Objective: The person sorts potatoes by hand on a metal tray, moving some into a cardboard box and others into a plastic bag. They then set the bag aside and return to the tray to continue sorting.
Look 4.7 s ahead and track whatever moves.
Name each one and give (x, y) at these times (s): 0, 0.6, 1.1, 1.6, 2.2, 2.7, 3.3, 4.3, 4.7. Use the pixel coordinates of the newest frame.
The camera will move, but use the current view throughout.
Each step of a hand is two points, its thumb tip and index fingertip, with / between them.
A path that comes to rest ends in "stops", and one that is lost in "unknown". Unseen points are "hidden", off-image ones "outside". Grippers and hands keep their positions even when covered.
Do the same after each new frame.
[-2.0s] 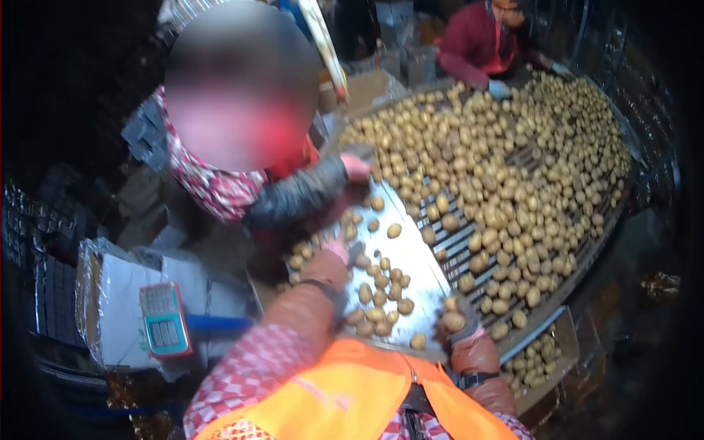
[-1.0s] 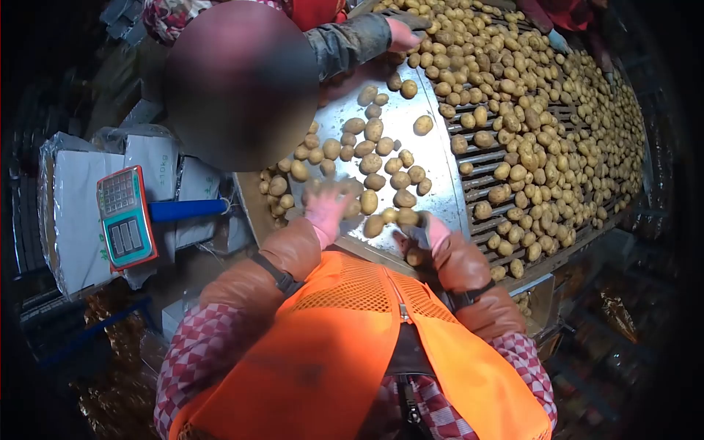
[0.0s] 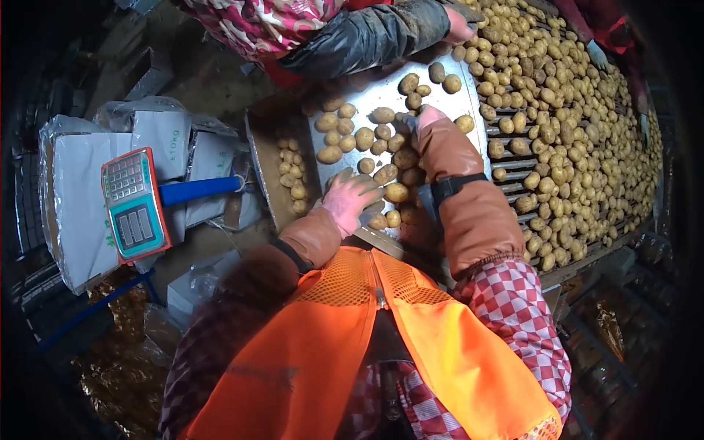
large yellow potato: hidden hidden hidden hidden hidden (432, 239) (398, 247) (444, 240) (446, 227)
left hand: (362, 212)/(381, 191) (382, 127)/(378, 101) (383, 174)/(394, 153) (328, 168)/(331, 155) (317, 169)/(322, 154) (359, 208)/(370, 190) (395, 242)/(400, 232) (340, 73)/(340, 55) (445, 219)/(451, 212)
right hand: (409, 117)/(425, 114) (517, 299)/(512, 294) (520, 275)/(517, 267) (435, 214)/(436, 202) (394, 230)/(393, 225) (436, 235)/(414, 241) (399, 256)/(389, 254) (467, 250)/(440, 230) (444, 244)/(441, 226)

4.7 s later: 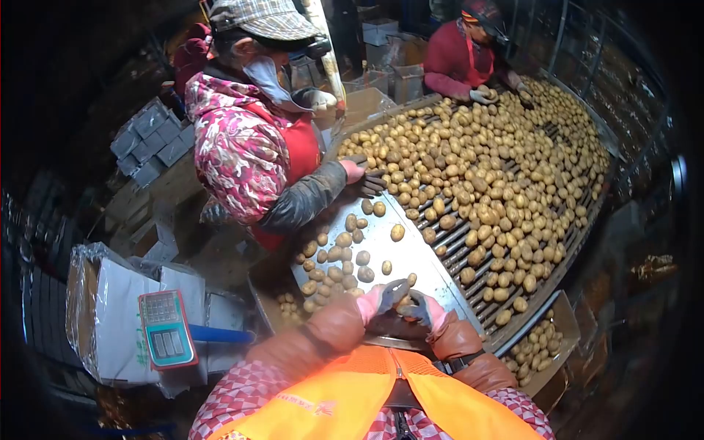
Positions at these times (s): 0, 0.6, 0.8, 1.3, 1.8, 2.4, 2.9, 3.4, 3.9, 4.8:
large yellow potato: (404, 300) (384, 307) (400, 298) (406, 303) (514, 350) hidden hidden hidden hidden hidden
small yellow potato: (480, 337) (480, 337) (480, 337) (480, 337) (480, 337) (480, 337) (448, 287) (453, 285) (408, 262) (414, 259)
left hand: (404, 298)/(409, 293) (356, 277)/(354, 278) (336, 234)/(341, 238) (411, 305)/(417, 304) (391, 319)/(393, 312) (387, 305)/(389, 307) (373, 317)/(389, 297) (360, 257)/(348, 236) (314, 238)/(318, 239) (413, 285)/(409, 285)
right hand: (399, 307)/(396, 299) (382, 315)/(380, 299) (397, 306)/(392, 292) (412, 314)/(403, 301) (503, 333)/(507, 330) (492, 337)/(494, 334) (431, 310)/(433, 298) (461, 270)/(445, 278) (411, 263)/(406, 263) (406, 257)/(407, 254)

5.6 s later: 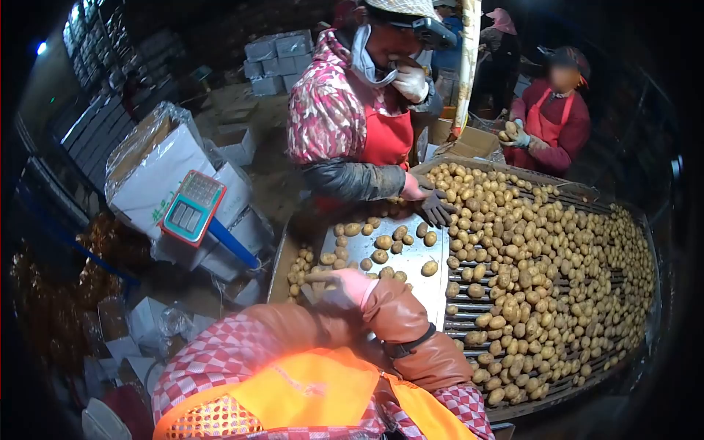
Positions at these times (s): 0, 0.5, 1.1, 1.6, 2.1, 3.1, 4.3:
left hand: (361, 323)/(359, 321) (396, 315)/(399, 314) (415, 291)/(415, 294) (410, 292)/(408, 295) (434, 282)/(440, 269) (402, 312)/(415, 306) (452, 358)/(474, 343)
right hand: (317, 296)/(307, 279) (399, 299)/(386, 300) (413, 302)/(411, 300) (401, 303)/(401, 303) (403, 286)/(397, 287) (446, 321)/(443, 310) (439, 410)/(427, 404)

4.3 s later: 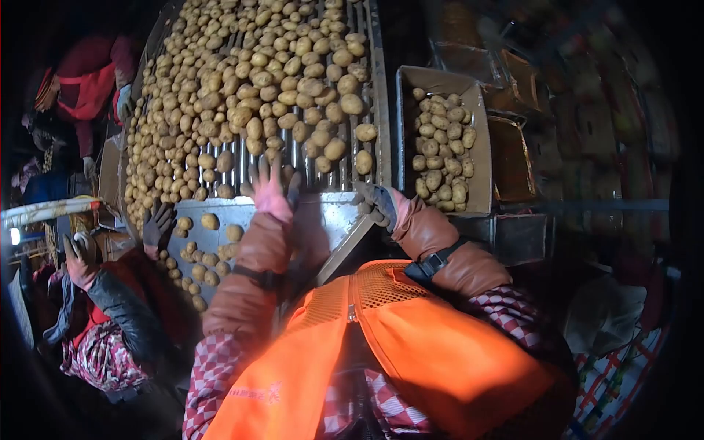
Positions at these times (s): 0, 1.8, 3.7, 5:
left hand: (294, 181)/(273, 158) (300, 95)/(296, 82) (283, 298)/(257, 279) (256, 270)/(232, 262)
right hand: (359, 187)/(354, 202) (398, 180)/(380, 179) (290, 163)/(284, 148) (226, 76)/(234, 60)

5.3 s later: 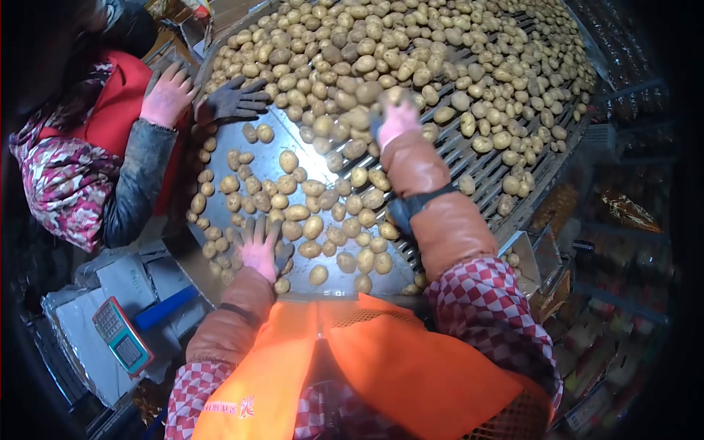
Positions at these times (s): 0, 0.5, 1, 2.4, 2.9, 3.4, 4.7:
left hand: (287, 249)/(277, 222) (283, 250)/(274, 224) (285, 250)/(275, 223) (315, 244)/(322, 226) (359, 270)/(365, 249) (354, 257)/(374, 230) (268, 253)/(254, 230)
right hand: (372, 117)/(381, 97) (338, 130)/(345, 114) (375, 115)/(367, 104) (443, 266)/(432, 251) (388, 281)/(377, 267) (380, 260)/(405, 233) (434, 185)/(429, 185)

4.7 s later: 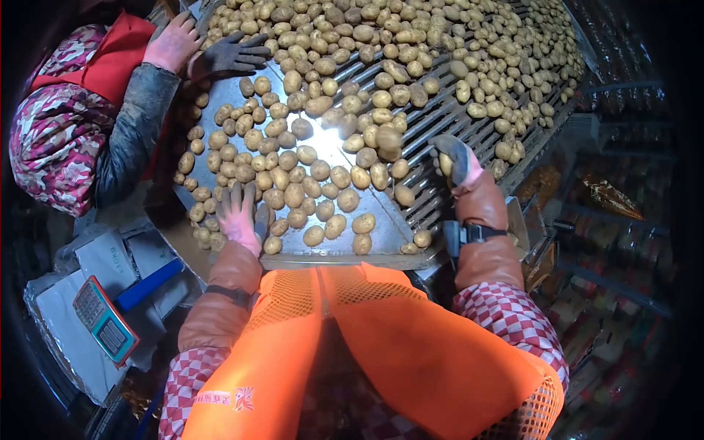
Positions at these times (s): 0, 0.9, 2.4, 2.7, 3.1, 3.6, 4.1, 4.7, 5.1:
handful of potatoes: hidden hidden (428, 144) (428, 95) (416, 121) (449, 200) hidden hidden hidden
oval yellow potato: hidden hidden hidden (345, 107) (330, 127) (405, 182) hidden hidden hidden
blemished yellow potato: hidden hidden hidden hidden hidden (424, 237) (424, 237) (427, 244) (435, 223)
left hand: (264, 209)/(250, 185) (264, 208)/(251, 184) (328, 143)/(331, 116) (334, 135)/(335, 114) (346, 136)/(332, 117) (414, 160)/(417, 178) (424, 128)/(438, 106) (449, 203)/(451, 190) (338, 189)/(339, 153)
right hand: (436, 140)/(430, 141) (458, 222)/(459, 213) (413, 140)/(418, 125) (417, 102)/(425, 89) (412, 103)/(409, 101) (465, 187)/(452, 182) (496, 276)/(492, 266) (456, 233)/(443, 219) (439, 227)/(450, 211)

